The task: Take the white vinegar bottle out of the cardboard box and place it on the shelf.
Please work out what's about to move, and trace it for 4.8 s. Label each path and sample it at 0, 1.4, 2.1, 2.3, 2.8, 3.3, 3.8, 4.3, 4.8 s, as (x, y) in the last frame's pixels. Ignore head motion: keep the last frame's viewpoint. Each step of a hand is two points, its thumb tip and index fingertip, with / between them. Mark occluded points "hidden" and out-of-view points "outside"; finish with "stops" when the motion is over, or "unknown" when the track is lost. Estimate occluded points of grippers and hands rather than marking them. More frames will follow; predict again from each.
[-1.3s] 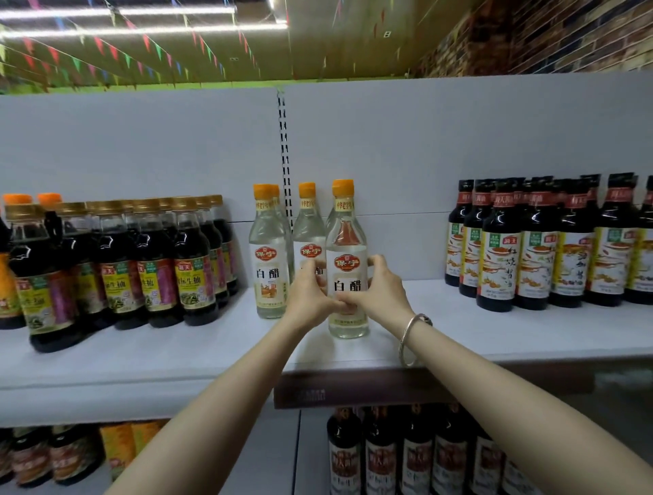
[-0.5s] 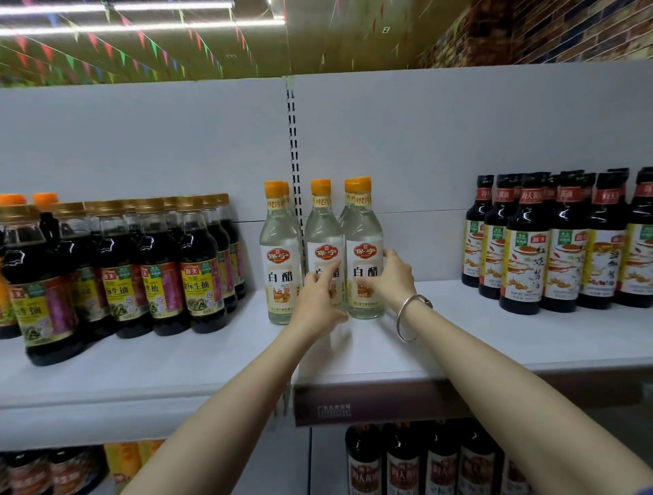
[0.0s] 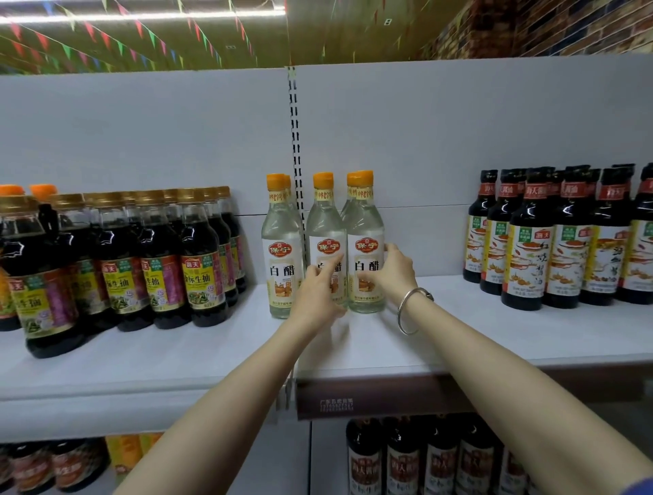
white vinegar bottle with orange cap: hidden outside outside outside outside outside outside (460, 345) (284, 257)
left hand: (344, 308)/(341, 249) outside outside outside outside outside outside (429, 331)/(391, 288) (296, 264)/(270, 227)
right hand: (355, 272)/(375, 254) outside outside outside outside outside outside (397, 402)/(364, 284) (270, 303)/(286, 237)

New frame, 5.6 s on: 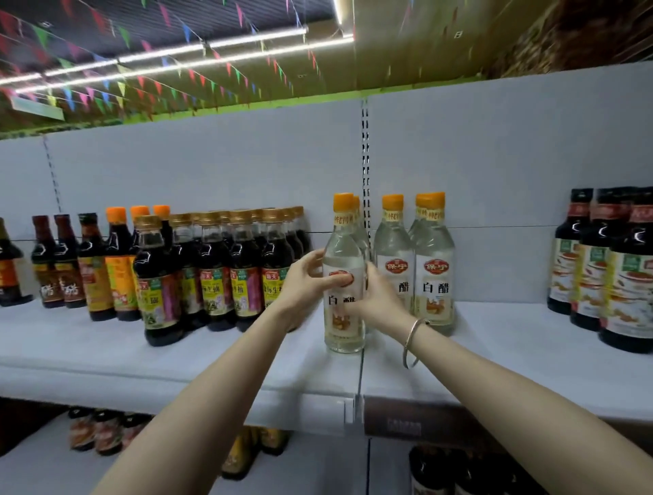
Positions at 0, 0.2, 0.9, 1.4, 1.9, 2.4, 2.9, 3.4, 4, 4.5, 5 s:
left hand: (351, 279)/(342, 255) (348, 277)/(338, 252) (351, 272)/(338, 252) (327, 242)/(359, 257) (325, 245)/(356, 266) (305, 229)/(325, 239) (324, 228)/(352, 241) (325, 228)/(350, 242) (320, 204)/(346, 223) (326, 207)/(354, 225) (324, 212)/(353, 230)
right hand: (331, 306)/(347, 264) (327, 302)/(349, 261) (332, 303)/(355, 264) (326, 294)/(355, 258) (322, 292)/(357, 259) (364, 226)/(350, 236) (366, 225)/(341, 240) (362, 227)/(338, 241) (363, 198)/(350, 213) (356, 199)/(346, 213) (354, 200)/(342, 216)

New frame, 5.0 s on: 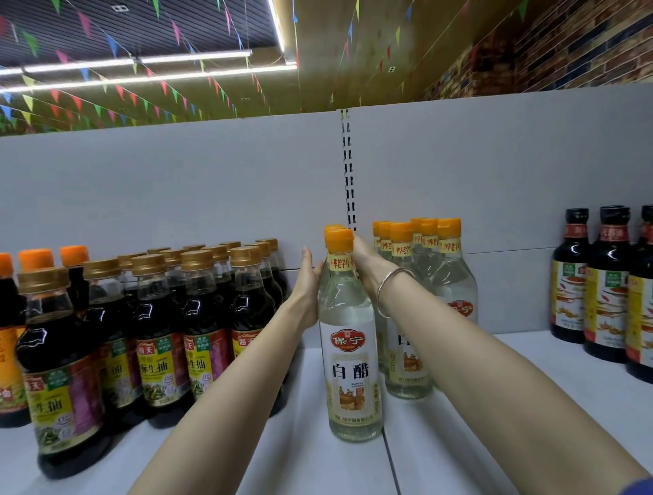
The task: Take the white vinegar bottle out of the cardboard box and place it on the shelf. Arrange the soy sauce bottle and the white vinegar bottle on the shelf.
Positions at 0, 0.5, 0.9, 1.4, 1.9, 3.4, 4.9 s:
left hand: (307, 248)/(342, 266) (309, 261)/(334, 275) (311, 274)/(341, 284) (307, 283)/(346, 295) (301, 284)/(336, 294) (429, 343)/(391, 305) (425, 333)/(380, 273)
right hand: (344, 231)/(331, 252) (360, 254)/(335, 268) (362, 277)/(330, 291) (363, 288)/(330, 309) (363, 289)/(333, 309) (459, 343)/(469, 311) (448, 336)/(476, 281)

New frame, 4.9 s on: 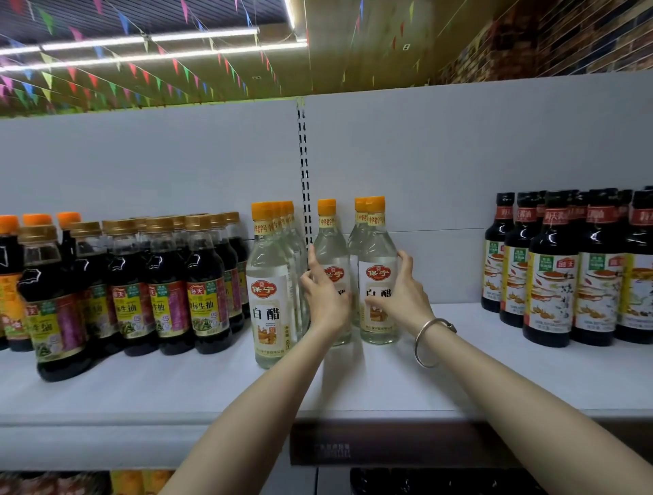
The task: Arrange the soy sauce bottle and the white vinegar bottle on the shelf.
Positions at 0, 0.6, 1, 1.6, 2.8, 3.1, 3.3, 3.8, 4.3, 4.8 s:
left hand: (347, 293)/(309, 241) (348, 285)/(304, 241) (310, 248)/(302, 242) (304, 243)/(317, 247) (306, 220)/(309, 220) (307, 189)/(329, 200) (311, 173)/(326, 188) (335, 183)/(323, 186) (341, 191)/(324, 189) (340, 199)/(318, 188)
right hand: (364, 296)/(394, 252) (336, 251)/(348, 223) (325, 231)/(341, 230) (326, 233)/(328, 236) (334, 210)/(333, 215) (345, 187)/(335, 198) (343, 181)/(343, 187) (345, 174)/(341, 180) (355, 186)/(356, 188) (353, 191)/(364, 190)

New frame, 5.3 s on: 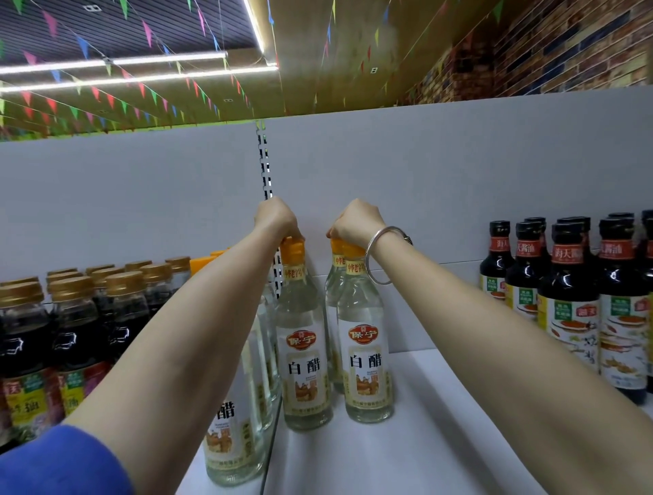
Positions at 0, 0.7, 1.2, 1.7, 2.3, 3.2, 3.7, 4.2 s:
left hand: (311, 235)/(284, 225) (315, 253)/(289, 245) (313, 251)/(287, 237) (318, 244)/(284, 242) (316, 281)/(286, 266) (313, 329)/(271, 280) (307, 352)/(258, 295) (306, 350)/(267, 291)
right hand: (327, 227)/(341, 224) (341, 230)/(338, 230) (339, 237)/(334, 237) (330, 243)/(329, 235) (345, 261)/(337, 241) (314, 329)/(317, 301) (362, 318)/(345, 313) (366, 332)/(391, 296)

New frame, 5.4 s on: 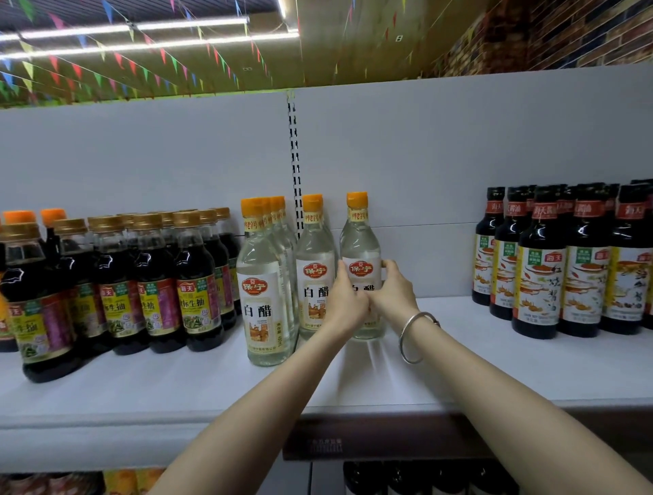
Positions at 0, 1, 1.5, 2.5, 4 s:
white vinegar bottle with orange cap: (360, 269) (362, 268) (362, 268) (362, 268) (380, 272)
left hand: (361, 294)/(356, 261) (347, 256)/(373, 260) (349, 264)/(364, 271) (361, 282)/(340, 287) (550, 293)/(518, 275)
right hand: (355, 288)/(371, 270) (382, 254)/(351, 270) (382, 258)/(351, 273) (378, 267)/(373, 273) (572, 287)/(567, 285)

